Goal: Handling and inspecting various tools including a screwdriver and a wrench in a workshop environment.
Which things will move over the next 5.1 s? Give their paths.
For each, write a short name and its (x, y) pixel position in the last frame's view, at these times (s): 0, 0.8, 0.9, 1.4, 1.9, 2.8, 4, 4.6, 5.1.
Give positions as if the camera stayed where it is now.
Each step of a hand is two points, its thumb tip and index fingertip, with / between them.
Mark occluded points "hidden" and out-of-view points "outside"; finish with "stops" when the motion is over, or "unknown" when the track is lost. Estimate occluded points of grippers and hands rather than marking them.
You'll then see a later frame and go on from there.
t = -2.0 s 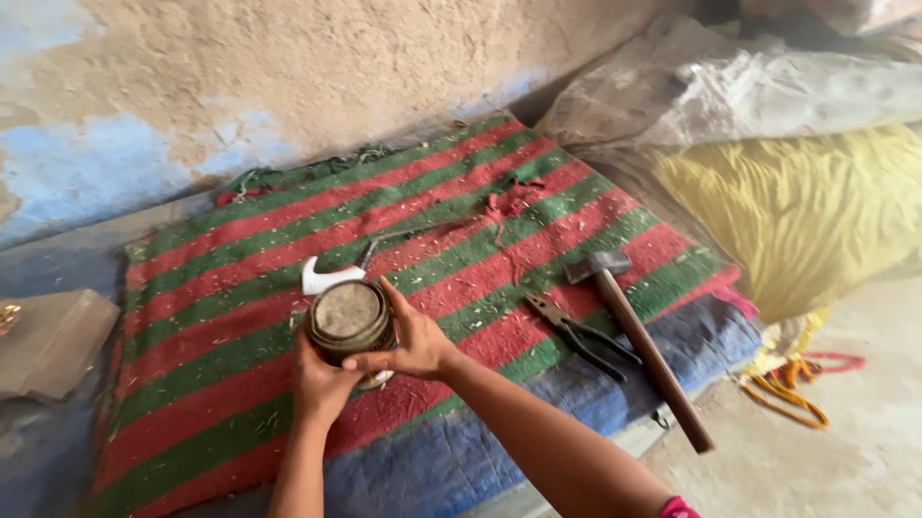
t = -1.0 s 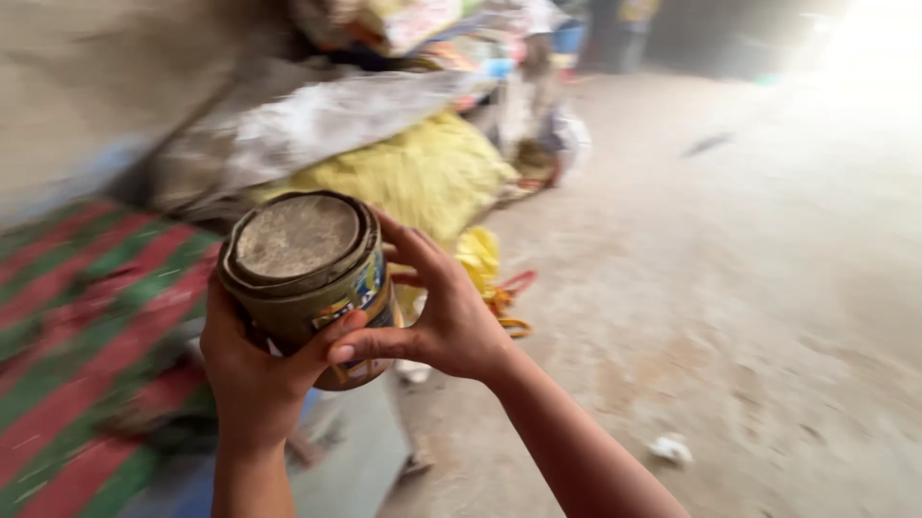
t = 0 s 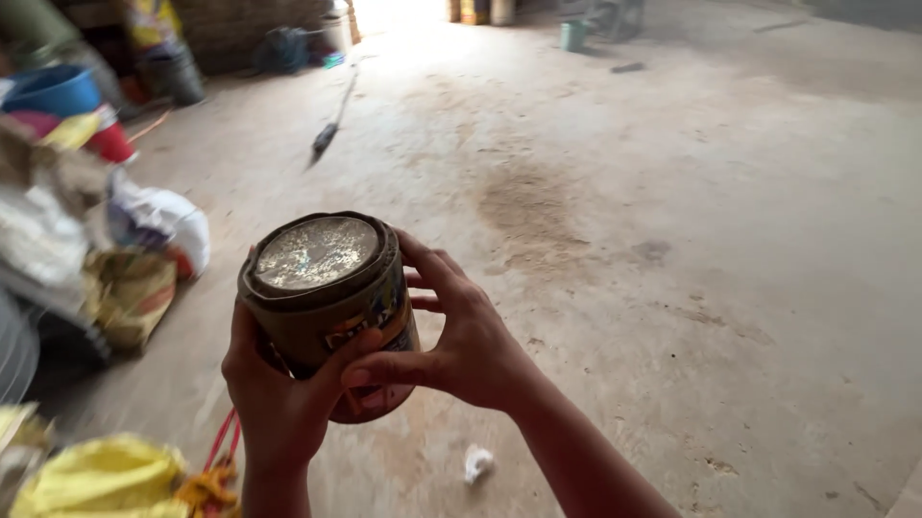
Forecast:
olive-yellow paint can with lid: (331, 314) (612, 127) (631, 122) (675, 87) (715, 46) (823, 33) outside outside outside
left hand: (372, 336)/(271, 250) (622, 145)/(589, 95) (638, 138)/(611, 100) (681, 87)/(664, 70) (721, 50)/(713, 24) (831, 42)/(823, 8) outside outside outside
right hand: (359, 374)/(388, 229) (614, 148)/(662, 93) (639, 126)/(684, 88) (688, 69)/(718, 59) (719, 38)/(766, 35) (827, 27)/(876, 22) outside outside outside

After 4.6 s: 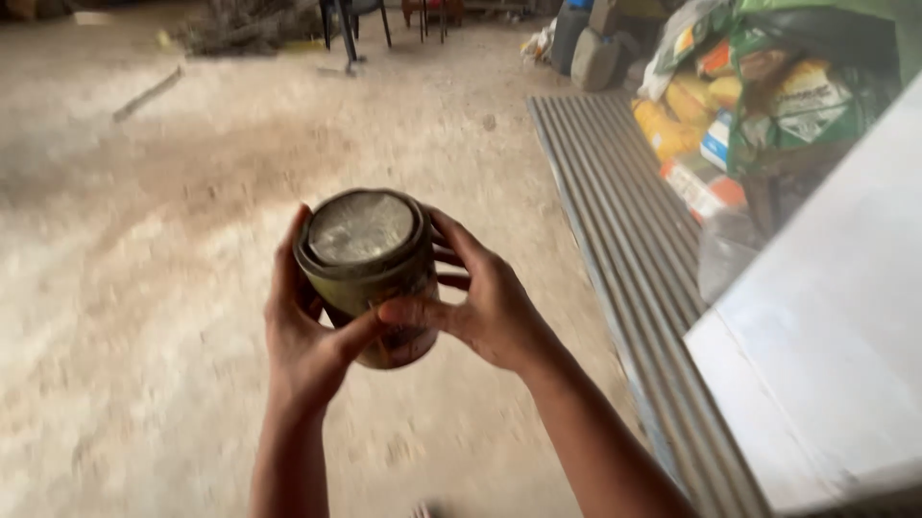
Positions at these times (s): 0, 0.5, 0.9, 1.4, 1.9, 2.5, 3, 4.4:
olive-yellow paint can with lid: (369, 276) (310, 128) (319, 80) (331, 7) outside outside outside outside
left hand: (398, 303)/(304, 207) (323, 149)/(274, 76) (330, 92)/(287, 34) (340, 16)/outside outside outside outside outside
right hand: (394, 313)/(420, 212) (311, 145)/(356, 92) (319, 83)/(363, 59) outside outside outside outside outside

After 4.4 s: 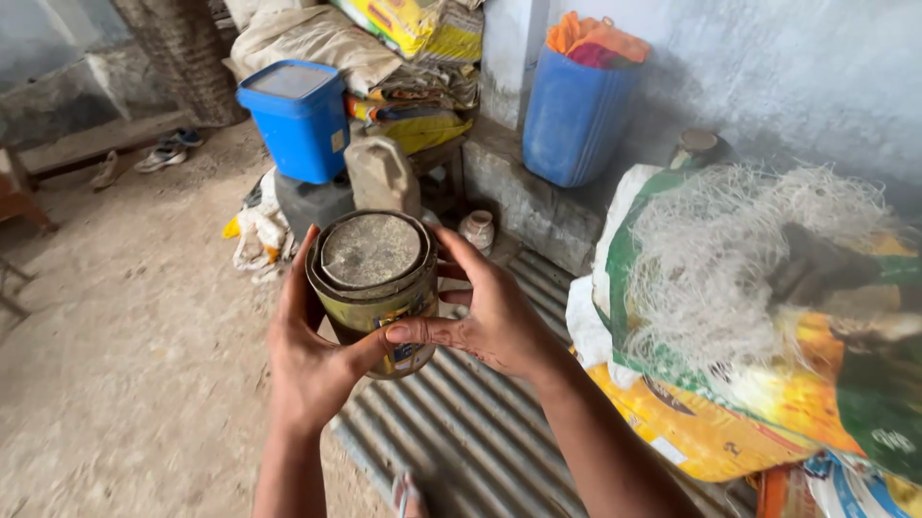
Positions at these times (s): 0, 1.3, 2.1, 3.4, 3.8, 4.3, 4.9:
olive-yellow paint can with lid: (376, 291) (600, 167) (663, 174) (702, 235) (707, 244) (659, 233) (598, 220)
left hand: (402, 326)/(313, 228) (615, 146)/(604, 73) (653, 185)/(674, 131) (681, 233)/(711, 208) (683, 241)/(711, 224) (699, 239)/(720, 221) (703, 205)/(707, 205)
right hand: (396, 341)/(423, 225) (610, 126)/(642, 123) (647, 180)/(696, 171) (681, 235)/(729, 232) (683, 239)/(711, 235) (694, 237)/(710, 235) (698, 223)/(704, 220)

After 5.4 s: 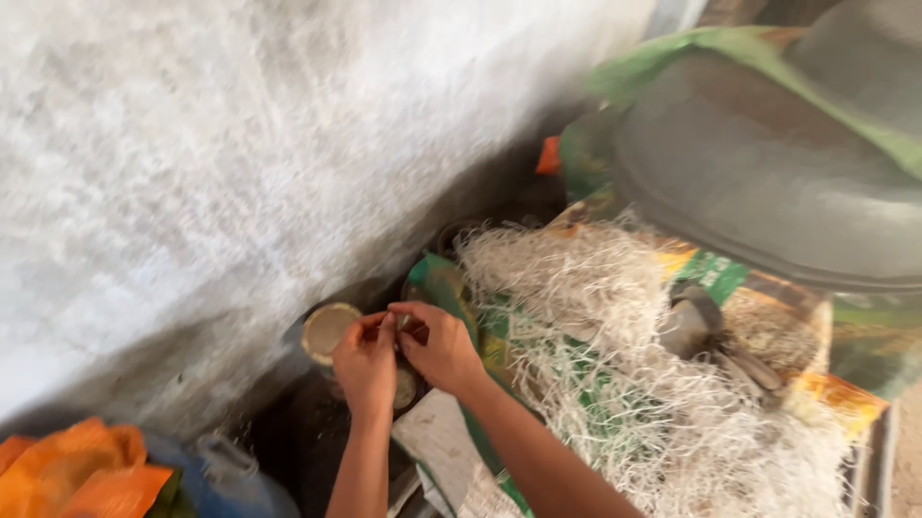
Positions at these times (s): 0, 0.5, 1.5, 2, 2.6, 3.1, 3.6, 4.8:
left hand: (387, 317)/(389, 319) (603, 474)/(548, 398) unknown
right hand: (403, 338)/(393, 306) (540, 461)/(535, 403) unknown

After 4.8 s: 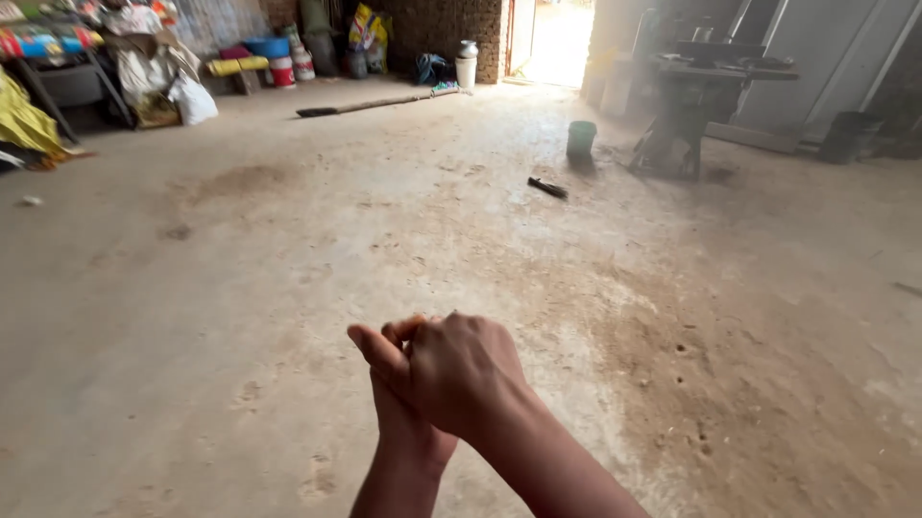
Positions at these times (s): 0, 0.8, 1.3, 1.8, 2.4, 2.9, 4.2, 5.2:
left hand: (365, 328)/(423, 322) (415, 196)/(457, 201) (462, 151)/(490, 156) (502, 100)/(524, 107) (524, 59)/(530, 71) (543, 50)/(559, 57) (590, 29)/(609, 34) (601, 37)/(612, 44)
right hand: (358, 339)/(405, 382) (418, 180)/(439, 221) (451, 135)/(476, 176) (489, 89)/(512, 122) (509, 55)/(522, 91) (533, 38)/(546, 71) (587, 12)/(591, 45) (597, 24)/(601, 53)

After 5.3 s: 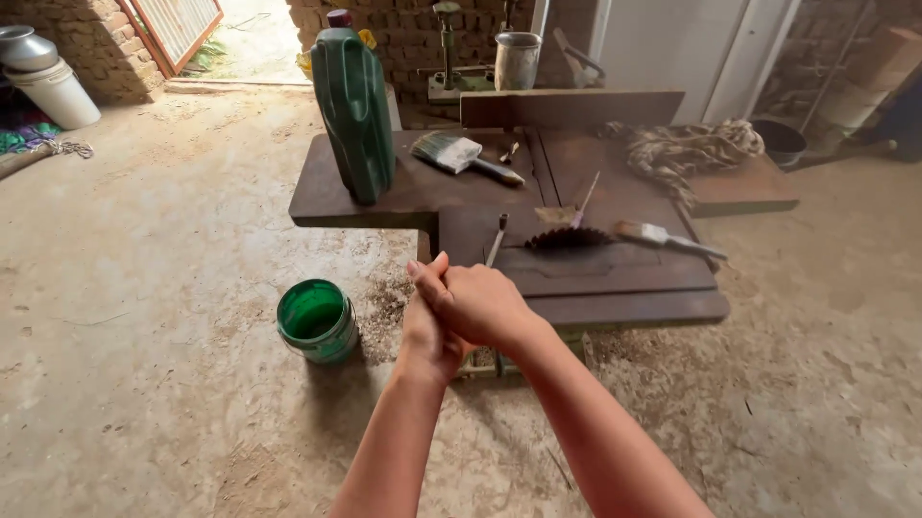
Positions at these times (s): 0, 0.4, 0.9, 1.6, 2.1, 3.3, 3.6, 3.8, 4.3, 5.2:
metal ring wrench: (493, 250) (493, 250) (549, 311) (685, 120) (707, 94) (625, 155) (629, 194) (628, 195) (669, 158) (638, 203)
screwdriver with lilac handle: (585, 203) (585, 203) (585, 203) (585, 203) (585, 203) (585, 203) (684, 201) (677, 208) (703, 113) (650, 191)
left hand: (433, 258)/(466, 267) (518, 240)/(517, 260) (561, 296)/(556, 311) (579, 186)/(594, 194) (493, 173)/(516, 149) (587, 215)/(595, 209) (598, 241)/(608, 237) (594, 241)/(605, 239) (635, 218)/(625, 217) (565, 262)/(580, 253)
right hand: (413, 267)/(452, 316) (498, 246)/(513, 289) (538, 300)/(541, 304) (568, 180)/(583, 193) (507, 181)/(533, 144) (603, 207)/(629, 204) (608, 266)/(638, 271) (612, 274)/(643, 279) (637, 229)/(640, 227) (595, 290)/(602, 272)

